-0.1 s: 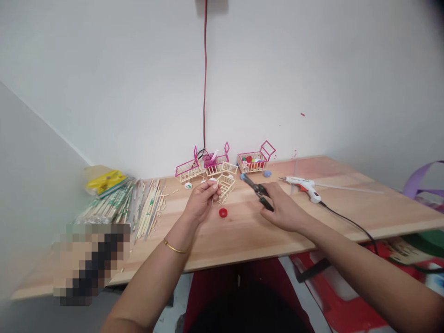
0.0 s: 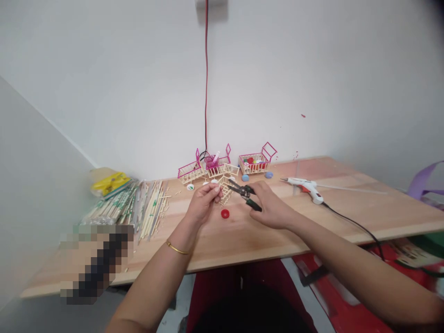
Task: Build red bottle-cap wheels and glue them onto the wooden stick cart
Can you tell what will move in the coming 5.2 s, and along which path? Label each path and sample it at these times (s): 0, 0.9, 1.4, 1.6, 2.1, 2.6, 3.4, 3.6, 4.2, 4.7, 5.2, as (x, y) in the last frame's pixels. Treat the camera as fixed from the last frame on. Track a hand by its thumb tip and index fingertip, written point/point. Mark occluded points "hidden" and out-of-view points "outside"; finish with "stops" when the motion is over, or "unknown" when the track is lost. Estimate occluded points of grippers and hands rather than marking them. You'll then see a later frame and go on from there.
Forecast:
dark green-handled cutting pliers: (248, 194) (232, 198) (235, 198) (232, 195) (270, 199) (275, 200) stops
thin wooden stick: (218, 187) (215, 195) (219, 198) (216, 196) (204, 194) (225, 192) (218, 191) (220, 191) (219, 192) (216, 192) (215, 198)
left hand: (221, 188)/(220, 190) (225, 196)/(225, 198) (229, 198)/(227, 201) (226, 196)/(223, 198) (203, 184)/(201, 182) (224, 193)/(228, 175) (210, 185)/(209, 185) (210, 185)/(209, 184) (210, 185)/(210, 184) (168, 180)/(169, 182) (159, 215)/(158, 217)
right hand: (253, 210)/(245, 191) (236, 209)/(233, 198) (242, 209)/(239, 199) (238, 206)/(236, 196) (266, 206)/(275, 201) (230, 193)/(229, 194) (227, 193)/(231, 199) (230, 190)/(236, 201) (229, 193)/(233, 202) (229, 197)/(231, 199) (228, 200)/(230, 203)

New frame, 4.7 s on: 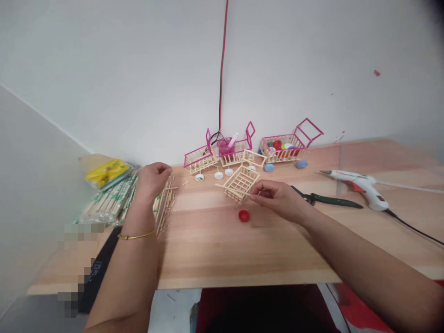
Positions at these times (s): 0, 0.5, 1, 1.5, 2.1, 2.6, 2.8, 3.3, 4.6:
thin wooden stick: (232, 190) (232, 198) (231, 198) (232, 191) (238, 193) (236, 198) (234, 198) (227, 202) (235, 211)
thin wooden stick: hidden hidden hidden (153, 192) (224, 175) (219, 191) (217, 195) (225, 190) (236, 199)
left hand: (171, 171)/(172, 172) (163, 211)/(162, 213) (156, 208)/(155, 208) (159, 193)/(154, 198) (238, 186)/(238, 179) (227, 202)/(223, 210) (224, 206)/(223, 214) (230, 211)/(227, 220) (243, 210)/(244, 209)
right hand: (251, 198)/(253, 199) (249, 203)/(252, 206) (251, 204)/(253, 206) (251, 200)/(252, 201) (247, 204)/(250, 209) (246, 206)/(241, 206) (243, 206)/(239, 206) (230, 211)/(230, 216) (235, 200)/(240, 210)

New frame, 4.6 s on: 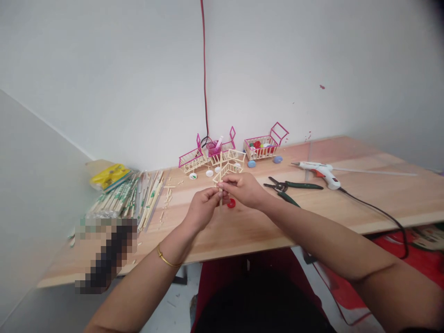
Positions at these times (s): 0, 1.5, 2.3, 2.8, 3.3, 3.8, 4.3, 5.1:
dark green-handled cutting pliers: (284, 188) (284, 188) (284, 192) (268, 188) (254, 194) (250, 200) (242, 195) (225, 213)
thin wooden stick: (221, 194) (227, 198) (228, 191) hidden hidden hidden hidden (203, 245)
thin wooden stick: (221, 185) (224, 185) (231, 183) (236, 185) (245, 187) (245, 195) (234, 192) (208, 224)
left hand: (226, 192)/(229, 194) (224, 179)/(229, 178) (231, 184)/(233, 188) (240, 191)/(243, 196) (244, 197)/(246, 201) (246, 205)/(247, 213) (237, 200)/(235, 205) (211, 218)/(209, 220)
right hand: (220, 185)/(225, 193) (233, 222)/(228, 220) (289, 207)/(293, 192) (280, 207)/(262, 183) (271, 209)/(251, 187) (261, 209)/(245, 189) (252, 205)/(239, 195) (230, 222)/(231, 221)

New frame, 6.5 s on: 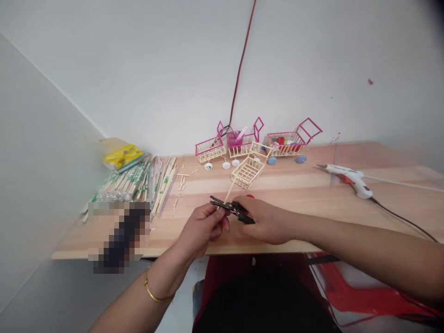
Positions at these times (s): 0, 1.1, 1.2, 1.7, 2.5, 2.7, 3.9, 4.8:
dark green-handled cutting pliers: (237, 211) (235, 209) (233, 207) (256, 193) (307, 198) stops
white hot glue gun: (349, 177) (349, 177) (349, 177) (349, 177) (349, 177) (349, 177) (349, 177) (341, 154)
thin wooden stick: hidden hidden hidden (200, 213) (222, 170) (229, 170) (280, 180) (280, 180)
thin wooden stick: (222, 211) (221, 207) (217, 213) (201, 212) (223, 169) (231, 168) (232, 176) (234, 177)
left hand: (227, 208)/(228, 215) (227, 207)/(223, 215) (224, 204)/(221, 211) (204, 189)/(211, 193) (228, 161)/(227, 159) (235, 161)/(234, 160) (241, 177)/(237, 172) (242, 178)/(242, 180)
right hand: (246, 227)/(237, 218) (242, 224)/(235, 217) (236, 220)/(235, 215) (259, 206)/(259, 197) (251, 178)/(246, 178) (242, 181)/(240, 181) (310, 176)/(313, 180) (338, 165)/(324, 162)

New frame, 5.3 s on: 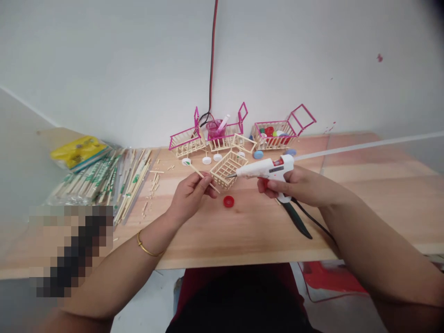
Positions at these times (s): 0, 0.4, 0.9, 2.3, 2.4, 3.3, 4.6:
white hot glue gun: (269, 170) (260, 190) (257, 194) stops
thin wooden stick: (204, 178) (206, 179) (215, 188) (226, 197) stops
left hand: (212, 178)/(214, 183) (214, 178)/(214, 185) (226, 196)/(224, 188) (230, 205)/(231, 202) stops
right hand: (265, 184)/(263, 191) (259, 202)/(258, 205) (255, 203)/(255, 208) (256, 203)/(264, 209) (255, 204)/(260, 209) stops

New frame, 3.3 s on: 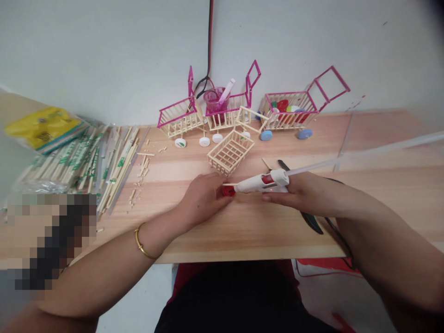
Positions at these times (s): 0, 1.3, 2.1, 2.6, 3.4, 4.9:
red bottle cap: (228, 191) (227, 190) (227, 190) (227, 190) (227, 190) (220, 185)
left hand: (231, 195)/(227, 195) (231, 196)/(229, 194) (230, 195)/(228, 194) (230, 195)/(226, 194) (231, 196)/(227, 194) (224, 189)/(227, 179)

